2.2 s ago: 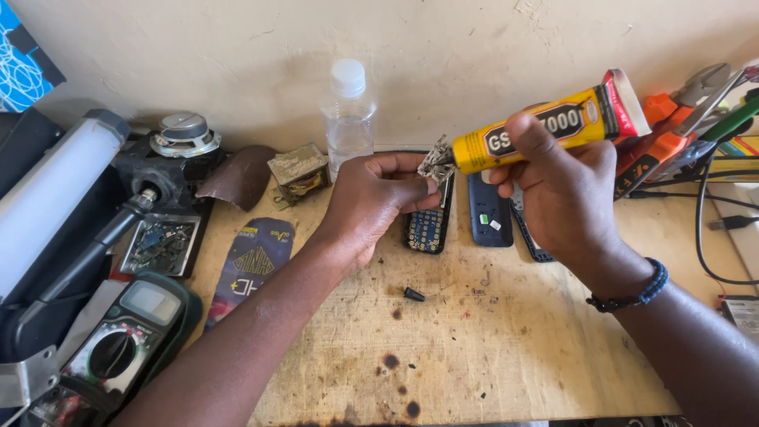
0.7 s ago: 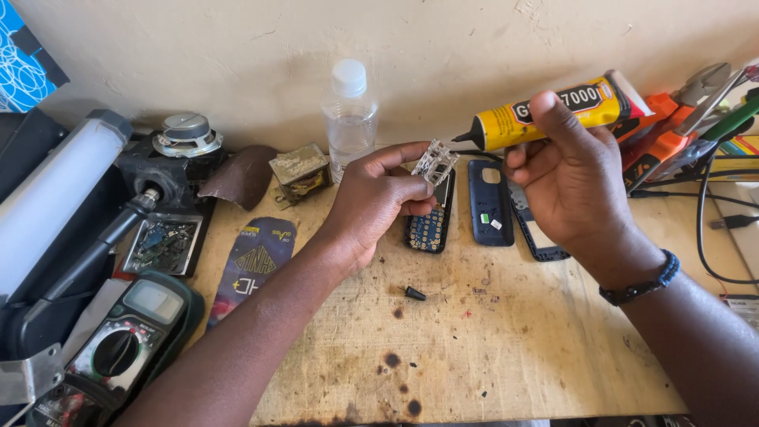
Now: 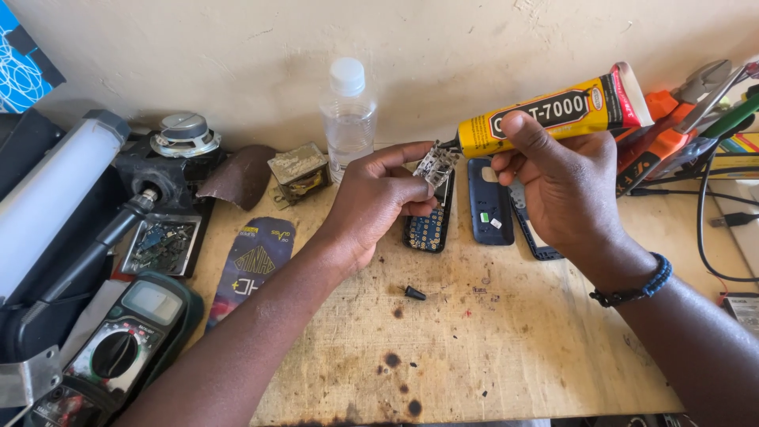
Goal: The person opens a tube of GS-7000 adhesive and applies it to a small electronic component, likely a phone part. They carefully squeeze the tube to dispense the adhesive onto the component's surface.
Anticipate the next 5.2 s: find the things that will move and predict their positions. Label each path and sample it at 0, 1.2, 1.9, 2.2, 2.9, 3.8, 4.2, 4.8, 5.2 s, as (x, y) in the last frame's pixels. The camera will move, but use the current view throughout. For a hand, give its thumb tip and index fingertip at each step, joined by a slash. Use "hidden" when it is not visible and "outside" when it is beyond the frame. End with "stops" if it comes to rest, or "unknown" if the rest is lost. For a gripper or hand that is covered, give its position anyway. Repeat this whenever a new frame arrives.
yellow adhesive tube: (548, 119) (568, 105) (551, 117) (560, 112) (555, 117) (551, 119) (551, 118) (575, 107) (549, 121)
left hand: (430, 188)/(432, 145) (427, 186)/(426, 146) (428, 186)/(427, 147) (427, 186)/(427, 146) (424, 185)/(437, 155) (425, 187)/(441, 162) (426, 186)/(442, 158) (427, 184)/(439, 160) (433, 181)/(437, 163)
right hand: (509, 118)/(507, 127) (555, 88)/(554, 106) (510, 117)/(510, 130) (519, 112)/(518, 124) (520, 111)/(517, 127) (508, 120)/(510, 135) (509, 119)/(510, 135) (539, 100)/(538, 119) (512, 121)/(508, 138)

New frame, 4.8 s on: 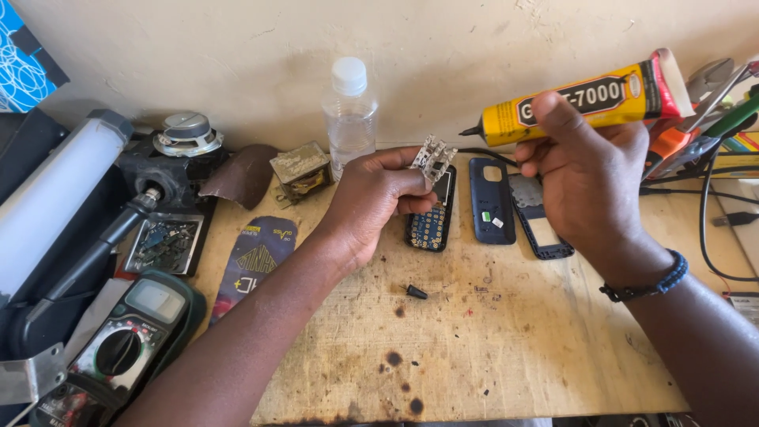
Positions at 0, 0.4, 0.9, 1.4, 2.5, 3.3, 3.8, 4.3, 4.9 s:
yellow adhesive tube: (576, 104) (550, 119) (541, 126) (539, 127) (539, 128) (545, 124) (546, 123) (548, 124) (560, 117)
right hand: (540, 98)/(539, 117) (513, 119)/(509, 136) (497, 129)/(502, 144) (494, 131)/(503, 144) (489, 135)/(505, 141) (501, 127)/(514, 138) (499, 130)/(517, 129) (502, 128)/(521, 131) (513, 117)/(526, 132)

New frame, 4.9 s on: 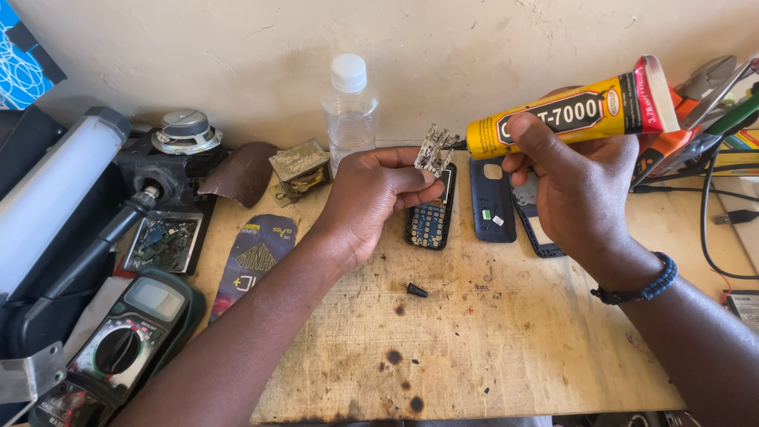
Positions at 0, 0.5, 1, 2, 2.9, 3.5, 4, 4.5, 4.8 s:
yellow adhesive tube: (562, 116) (576, 111) (568, 114) (578, 100) (558, 121) (567, 116) (549, 128) (554, 123) (559, 122)
right hand: (515, 116)/(528, 131) (537, 106)/(540, 124) (522, 111)/(533, 129) (567, 84)/(569, 108) (515, 122)/(522, 134) (527, 116)/(529, 134) (503, 132)/(520, 136) (507, 125)/(525, 132) (510, 125)/(526, 136)

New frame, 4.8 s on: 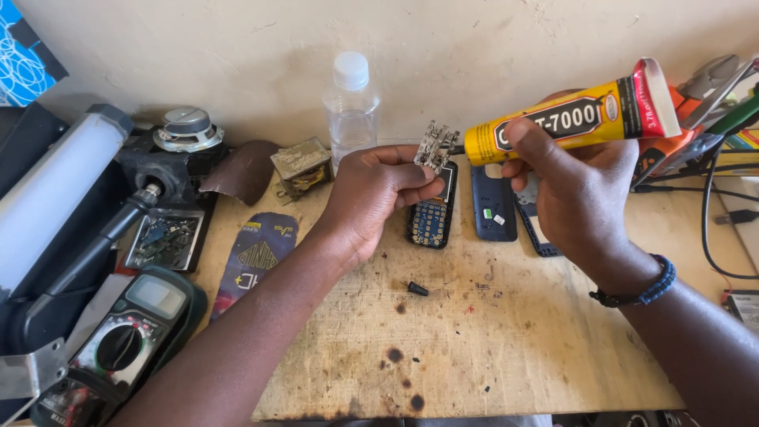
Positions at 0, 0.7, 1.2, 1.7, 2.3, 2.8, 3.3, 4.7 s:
yellow adhesive tube: (561, 121) (560, 123) (572, 119) (560, 111) (544, 124) (571, 113) (537, 130) (534, 133)
left hand: (433, 174)/(435, 165) (434, 174)/(436, 161) (432, 173)/(434, 164) (434, 176)/(437, 159) (436, 176)/(445, 152) (435, 174)/(432, 148) (437, 176)/(443, 150) (436, 176)/(442, 152)
right hand: (512, 124)/(528, 135) (510, 124)/(533, 124) (528, 114)/(542, 127) (530, 108)/(531, 118) (502, 128)/(513, 137) (525, 117)/(535, 119) (492, 136)/(504, 139) (485, 140)/(497, 149)

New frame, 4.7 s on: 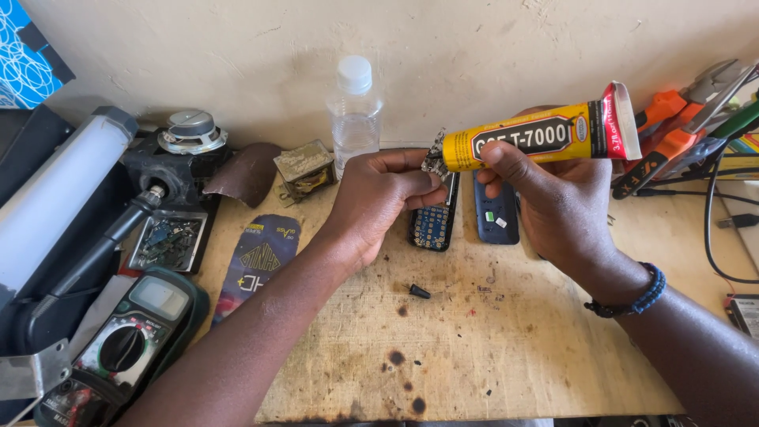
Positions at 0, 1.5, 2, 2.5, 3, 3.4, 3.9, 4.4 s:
yellow adhesive tube: (536, 136) (559, 119) (585, 108) (580, 108) (568, 115) (588, 108) (591, 102) (580, 106)
left hand: (438, 179)/(445, 154) (440, 177)/(442, 152) (439, 175)/(431, 147) (436, 178)/(434, 141) stops
right hand: (487, 143)/(499, 152) (524, 122)/(524, 133) (555, 98)/(560, 120) (548, 102)/(549, 113) (526, 115)/(531, 124) (551, 102)/(554, 116) (571, 90)/(568, 117) (557, 92)/(551, 115)

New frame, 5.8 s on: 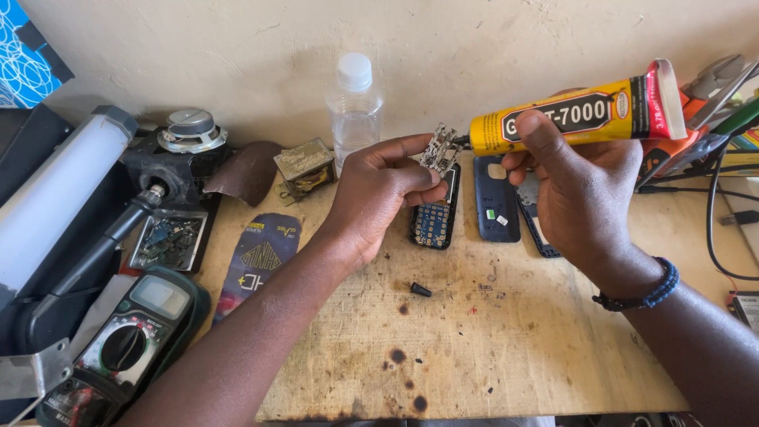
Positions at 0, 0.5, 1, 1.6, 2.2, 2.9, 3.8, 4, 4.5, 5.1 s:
yellow adhesive tube: (568, 117) (579, 112) (562, 124) (592, 105) (553, 118) (533, 129) (370, 140) (387, 146) (406, 169) (423, 189)
small silvery phone component: (441, 151) (441, 150) (441, 149) (442, 147) (444, 155) (439, 230) stops
small black nozzle cap: (421, 289) (421, 289) (421, 289) (421, 289) (421, 289) (421, 289) (421, 289) (430, 273) (454, 227) (489, 161)
left hand: (433, 174)/(433, 138) (434, 172)/(428, 140) (436, 172)/(430, 142) (435, 171)/(429, 142) (432, 175)/(428, 149) (421, 228)/(419, 226) (422, 134)/(415, 109) (441, 145)/(410, 145) (465, 180)/(434, 160) (471, 201)/(446, 178)
right hand: (527, 115)/(529, 128) (548, 106)/(549, 128) (522, 122)/(527, 133) (561, 97)/(564, 122) (581, 65)/(499, 122) (555, 85)/(516, 120) (421, 273)/(426, 270) (405, 306)/(407, 292) (485, 194)/(480, 178) (511, 161)/(506, 154)

